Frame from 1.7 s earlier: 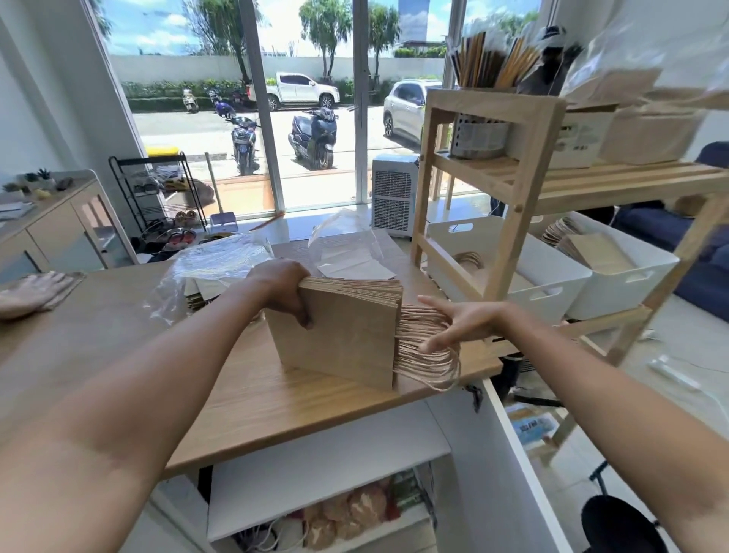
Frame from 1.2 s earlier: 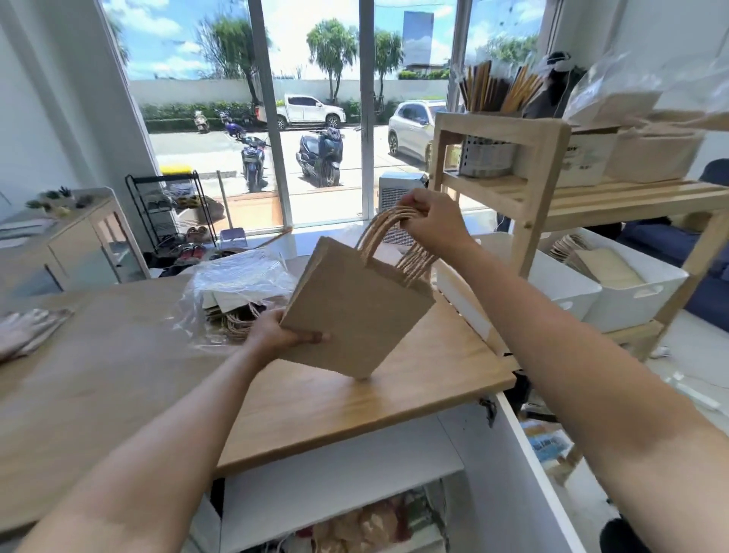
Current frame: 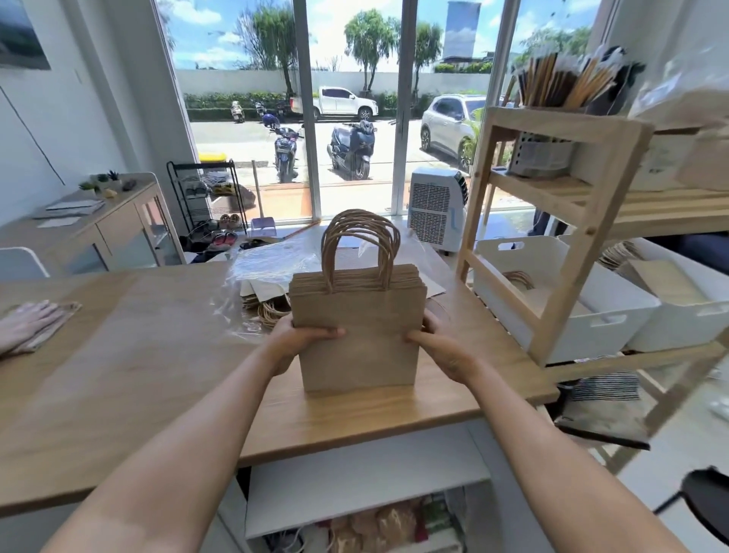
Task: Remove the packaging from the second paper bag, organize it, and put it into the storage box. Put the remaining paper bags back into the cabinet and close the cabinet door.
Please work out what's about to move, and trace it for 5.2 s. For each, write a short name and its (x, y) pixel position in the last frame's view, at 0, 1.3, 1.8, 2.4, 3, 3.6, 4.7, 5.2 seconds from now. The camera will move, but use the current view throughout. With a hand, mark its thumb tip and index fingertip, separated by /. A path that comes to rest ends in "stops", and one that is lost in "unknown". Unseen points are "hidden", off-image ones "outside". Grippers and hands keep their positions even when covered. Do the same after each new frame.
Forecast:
stack of brown paper bags: (359, 331) (690, 339) (610, 285) (549, 301) (548, 300) (551, 285) stops
large plastic-wrapped pack of paper bags: (264, 287) (264, 287) (264, 287) (264, 287) (264, 287) (264, 287) (264, 287) (297, 302)
left hand: (346, 339)/(336, 319) (680, 307)/(648, 310) unknown
right hand: (396, 332)/(393, 306) outside (658, 254)/(667, 252) (605, 276)/(595, 280) (591, 288)/(586, 286) (630, 344)/(633, 335) (311, 246)/(318, 258) (324, 247)/(334, 248)

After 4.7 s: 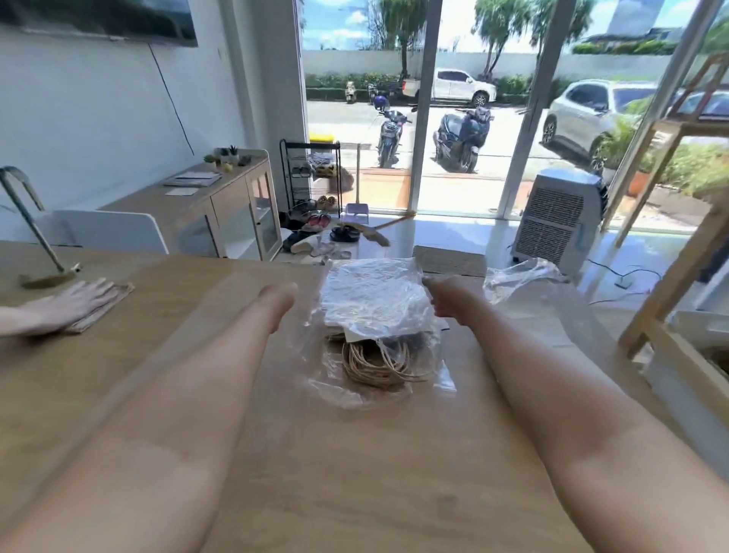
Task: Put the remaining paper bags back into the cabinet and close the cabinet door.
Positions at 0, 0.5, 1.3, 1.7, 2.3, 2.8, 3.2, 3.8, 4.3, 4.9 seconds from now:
large plastic-wrapped pack of paper bags: (374, 319) (383, 325) (377, 328) (372, 334) (366, 438) outside outside outside (385, 486) (387, 522)
right hand: (420, 278)/(425, 293) (435, 278)/(447, 280) (403, 301)/(407, 309) (411, 321)/(423, 327) (416, 462)/(434, 460) outside outside outside (423, 511)/(428, 516) outside/(479, 543)

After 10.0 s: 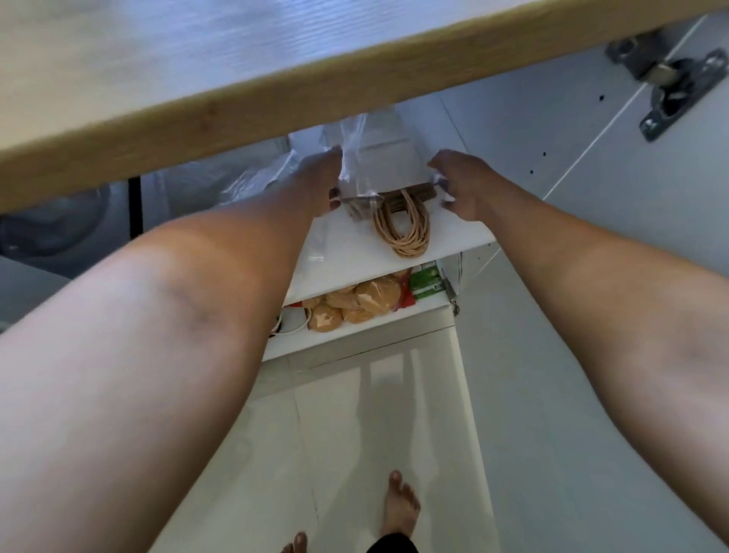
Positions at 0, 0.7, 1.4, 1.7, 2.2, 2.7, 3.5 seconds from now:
small plastic-wrapped pack of paper bags: (382, 171) (336, 202) (237, 265) (237, 265) (237, 265) (237, 265) hidden
white cabinet door: (615, 308) (615, 308) (615, 308) (708, 532) (631, 533) (437, 413) (347, 283)
left hand: (344, 151)/(347, 160) (262, 259)/(265, 240) outside outside outside outside outside
right hand: (427, 167)/(426, 165) (367, 268)/(415, 230) unknown

